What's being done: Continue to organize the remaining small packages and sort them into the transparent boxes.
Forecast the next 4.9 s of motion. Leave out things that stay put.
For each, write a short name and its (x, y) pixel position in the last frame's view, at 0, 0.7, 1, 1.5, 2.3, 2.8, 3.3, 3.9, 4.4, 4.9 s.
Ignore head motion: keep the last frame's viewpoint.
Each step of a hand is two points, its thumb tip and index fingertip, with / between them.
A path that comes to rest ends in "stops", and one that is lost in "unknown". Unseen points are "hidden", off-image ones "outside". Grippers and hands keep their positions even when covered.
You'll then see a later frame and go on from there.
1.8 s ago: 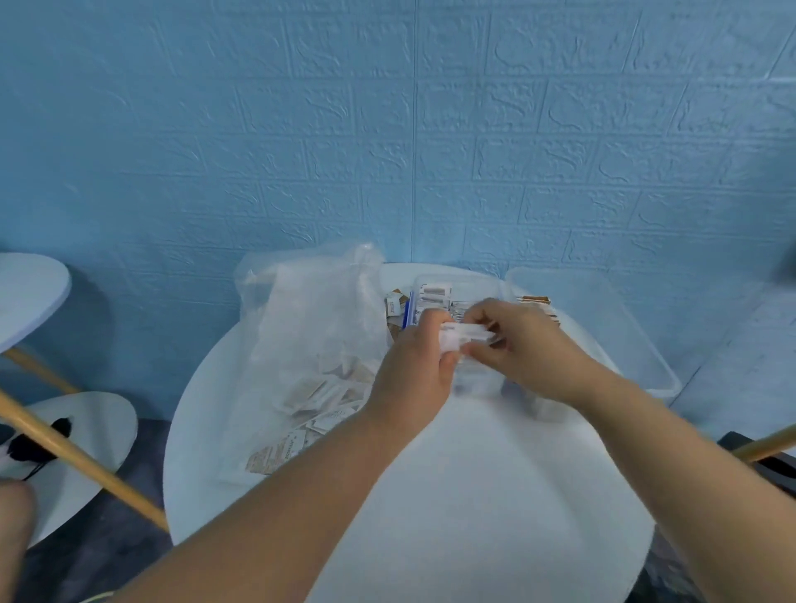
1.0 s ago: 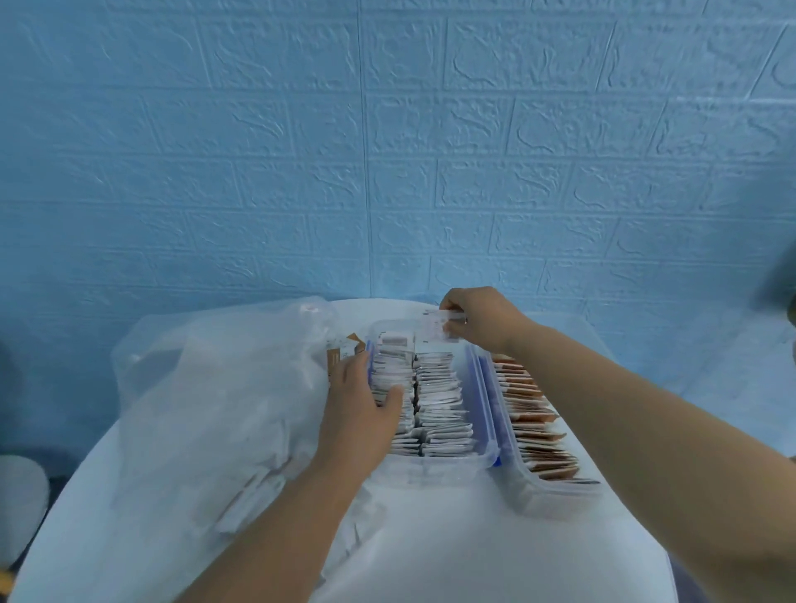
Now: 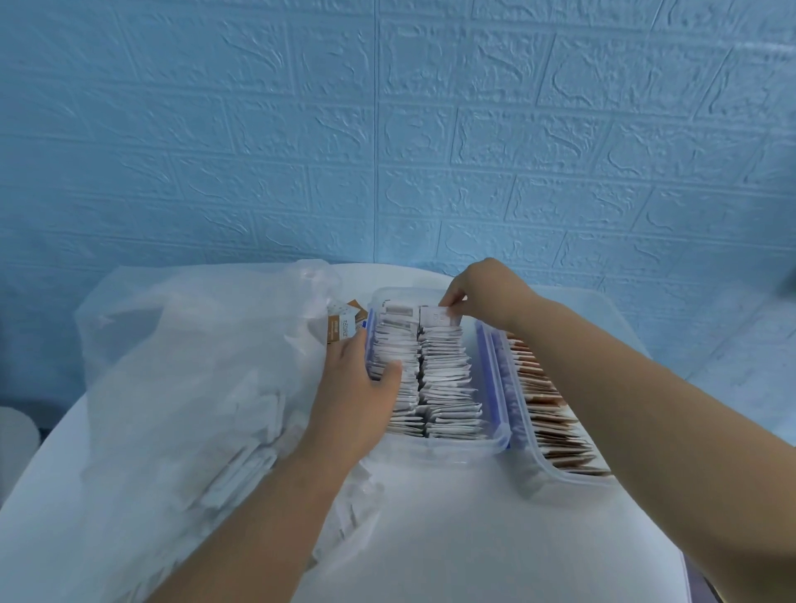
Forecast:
bunch of white packets: hidden hidden hidden hidden (220, 552) (157, 531) (163, 532) (236, 546) (217, 542) (218, 552)
single white packet: hidden hidden hidden hidden hidden hidden (290, 561) (290, 561) (305, 517) (307, 527)
left hand: (392, 349)/(371, 312) (391, 353)/(375, 330) (390, 355)/(377, 336) (314, 410)/(342, 418) outside/(216, 565) (128, 548)/(161, 503) (150, 553)/(176, 522) (242, 553)/(229, 526) (215, 552)/(202, 508) (224, 553)/(207, 524)
right hand: (453, 305)/(443, 306) (454, 311)/(443, 313) (452, 308)/(441, 309) (380, 381)/(365, 379) (289, 550)/(275, 507) (231, 546)/(237, 510) (308, 488)/(293, 468) (297, 526)/(286, 519) (282, 551)/(306, 466) (283, 584)/(299, 492)

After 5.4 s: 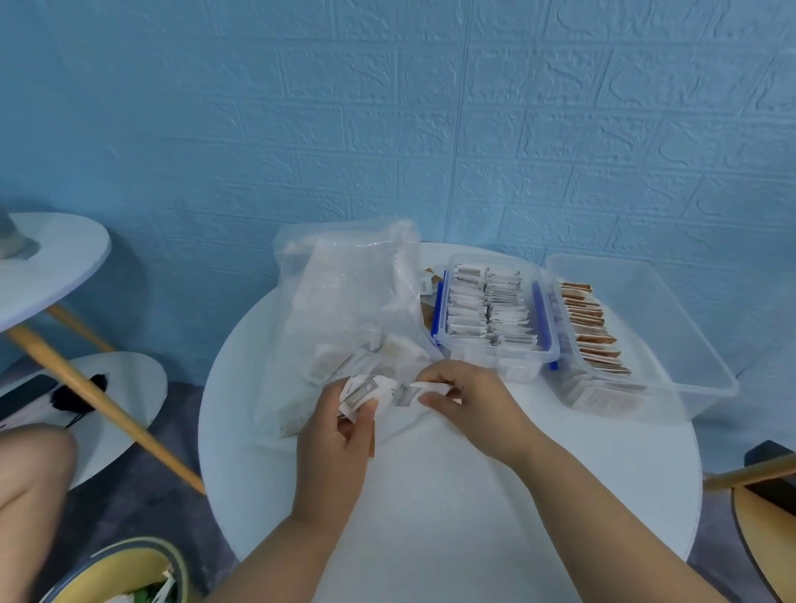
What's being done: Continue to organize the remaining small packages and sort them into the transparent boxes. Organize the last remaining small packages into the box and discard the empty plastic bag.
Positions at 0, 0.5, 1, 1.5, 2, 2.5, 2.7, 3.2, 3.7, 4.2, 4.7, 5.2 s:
bunch of white packets: (366, 394) (448, 298) (451, 297) (459, 286) (460, 282) (434, 279) (435, 281) (439, 279) (423, 278) (428, 281) (435, 281) (471, 278)
single white packet: (420, 393) (528, 298) (511, 313) (511, 319) hidden hidden hidden hidden hidden hidden hidden hidden
left hand: (371, 400)/(364, 379) (449, 302)/(441, 283) (453, 299)/(443, 285) (461, 286)/(460, 270) (460, 281)/(462, 270) (435, 282)/(431, 272) (438, 283)/(434, 272) (442, 280)/(440, 267) (425, 276)/(425, 270) (429, 279)/(429, 273) (434, 278)/(437, 274) (436, 284)/(448, 277)
right hand: (420, 394)/(409, 385) (536, 294)/(527, 288) (517, 303)/(512, 302) (515, 303)/(510, 308) (482, 288)/(486, 271) (470, 295)/(469, 289) (469, 293)/(471, 295) (477, 275)/(471, 282) (478, 279)/(478, 274) (470, 305)/(474, 306) (473, 297)/(474, 301) (479, 268)/(468, 264)

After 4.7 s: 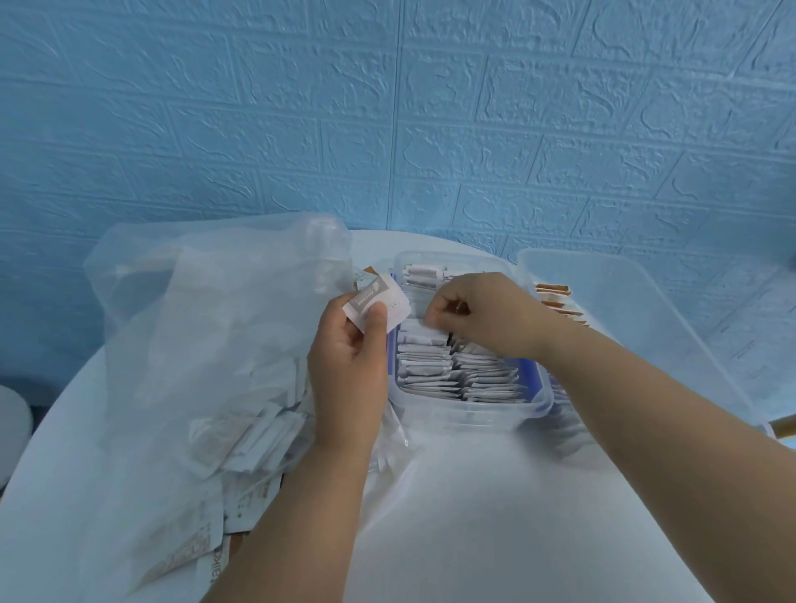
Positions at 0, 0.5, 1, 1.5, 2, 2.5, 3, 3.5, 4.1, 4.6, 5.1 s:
bunch of white packets: (377, 303) (427, 293) (425, 334) (424, 337) (425, 335) hidden hidden hidden hidden hidden hidden
stack of brown and white packets: (220, 532) (220, 532) (220, 532) (220, 532) (220, 532) (220, 532) (220, 532) (289, 521) (298, 493) (323, 452) (441, 535)
left hand: (375, 299)/(379, 295) (378, 305)/(396, 296) (377, 319)/(400, 303) (377, 318)/(402, 301) (383, 315)/(406, 317) (264, 477)/(280, 510) outside/(275, 550) outside/(239, 528) outside/(245, 578) (175, 541)/(198, 531) (418, 546)/(453, 570)
right hand: (430, 317)/(431, 322) (438, 282)/(422, 275) (418, 330)/(424, 328) (427, 332)/(423, 332) (427, 331)/(425, 331) (337, 534)/(319, 527) (326, 550)/(304, 495) outside/(257, 516) (282, 571)/(281, 484) (374, 511)/(366, 456) (468, 586)/(476, 539)

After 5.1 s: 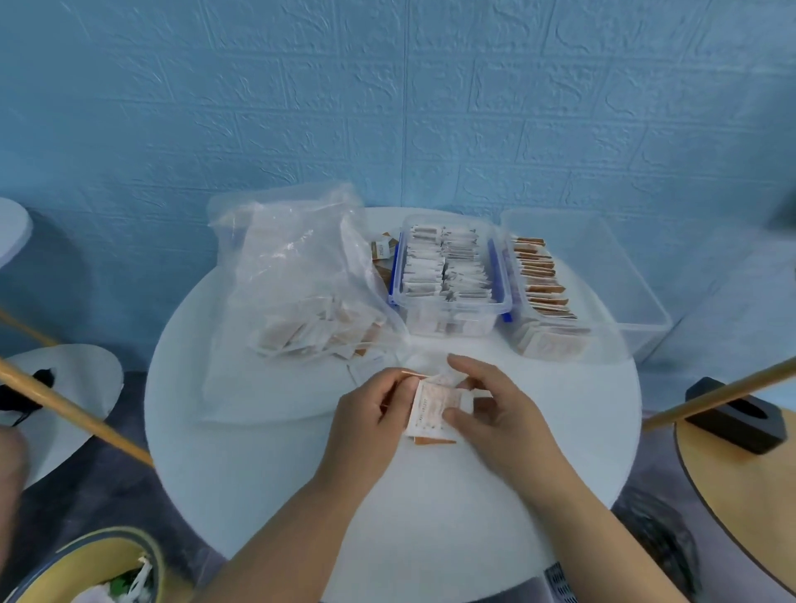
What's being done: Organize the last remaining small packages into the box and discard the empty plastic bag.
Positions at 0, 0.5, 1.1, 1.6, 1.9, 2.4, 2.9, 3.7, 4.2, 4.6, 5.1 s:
stack of brown and white packets: (435, 410) (434, 411) (434, 407) (439, 402) (437, 402) (445, 405) (523, 349) (608, 313) (606, 331) (614, 338) (614, 338)
left hand: (410, 380)/(430, 386) (409, 370)/(401, 370) (437, 416)/(444, 387) (441, 418)/(438, 376) (437, 413)/(436, 377) (442, 420)/(442, 386) (523, 361)/(516, 334) (552, 323)/(544, 310) (550, 325)/(546, 309) (547, 337)/(546, 310) (332, 393)/(322, 374)
right hand: (444, 411)/(443, 364) (441, 418)/(437, 401) (441, 409)/(434, 364) (446, 415)/(439, 362) (439, 411)/(436, 371) (447, 416)/(452, 358) (523, 358)/(525, 332) (612, 311)/(589, 297) (606, 313)/(589, 314) (595, 301)/(597, 312) (386, 373)/(369, 369)

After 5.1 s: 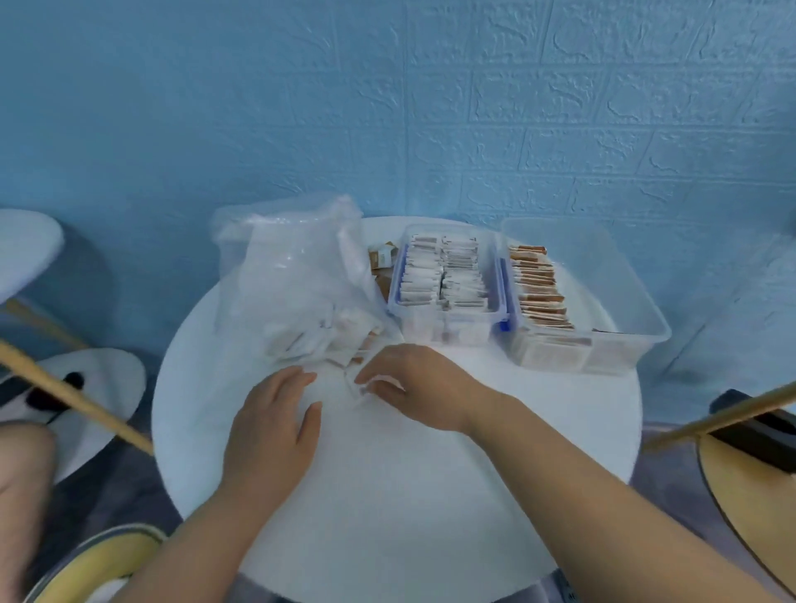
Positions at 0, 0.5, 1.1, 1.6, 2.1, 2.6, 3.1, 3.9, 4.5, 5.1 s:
stack of brown and white packets: hidden hidden hidden hidden (225, 382) (225, 382) (225, 382) (221, 403) (184, 383) (222, 356)
left hand: (318, 401)/(312, 382) (319, 358)/(310, 320) (310, 364)/(310, 327) (251, 342)/(262, 333) (268, 379)/(280, 378) (272, 374)/(282, 361) (263, 370)/(274, 356) (272, 373)/(280, 360) (230, 358)/(240, 352) (249, 309)/(264, 306)
right hand: (372, 381)/(356, 377) (325, 366)/(322, 324) (328, 356)/(322, 319) (348, 351)/(336, 341) (359, 352)/(345, 337) (321, 345)/(342, 330) (333, 326)/(334, 327) (316, 381)/(306, 373) (331, 352)/(336, 358) (303, 354)/(303, 351)

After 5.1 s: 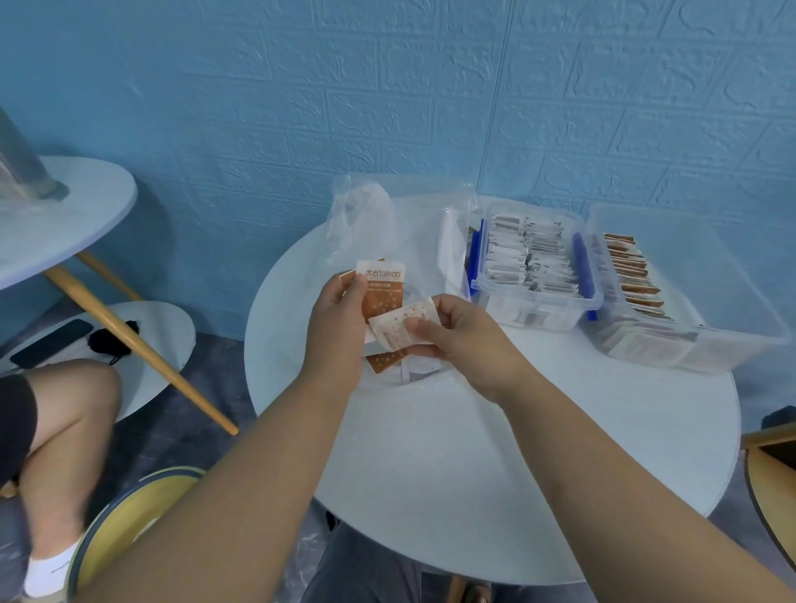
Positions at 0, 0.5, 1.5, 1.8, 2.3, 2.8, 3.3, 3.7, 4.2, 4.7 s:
stack of brown and white packets: (392, 308) (400, 306) (567, 349) (595, 381) (602, 391) (608, 395) (779, 335) (779, 293) (776, 300) (785, 317)
left hand: (357, 270)/(373, 268) (326, 267)/(341, 261) (545, 359)/(533, 315) (555, 387)/(561, 366) (535, 387)/(528, 353) (536, 393)/(530, 363) (660, 346)/(643, 310) (647, 329)/(646, 312) (644, 334)/(651, 310) (642, 335)/(649, 309)
right hand: (408, 319)/(406, 317) (443, 322)/(436, 313) (547, 346)/(548, 333) (562, 369)/(560, 339) (572, 362)/(556, 375) (550, 396)/(539, 362) (673, 349)/(683, 321) (735, 296)/(711, 280) (725, 297)/(700, 281) (701, 313)/(689, 319)

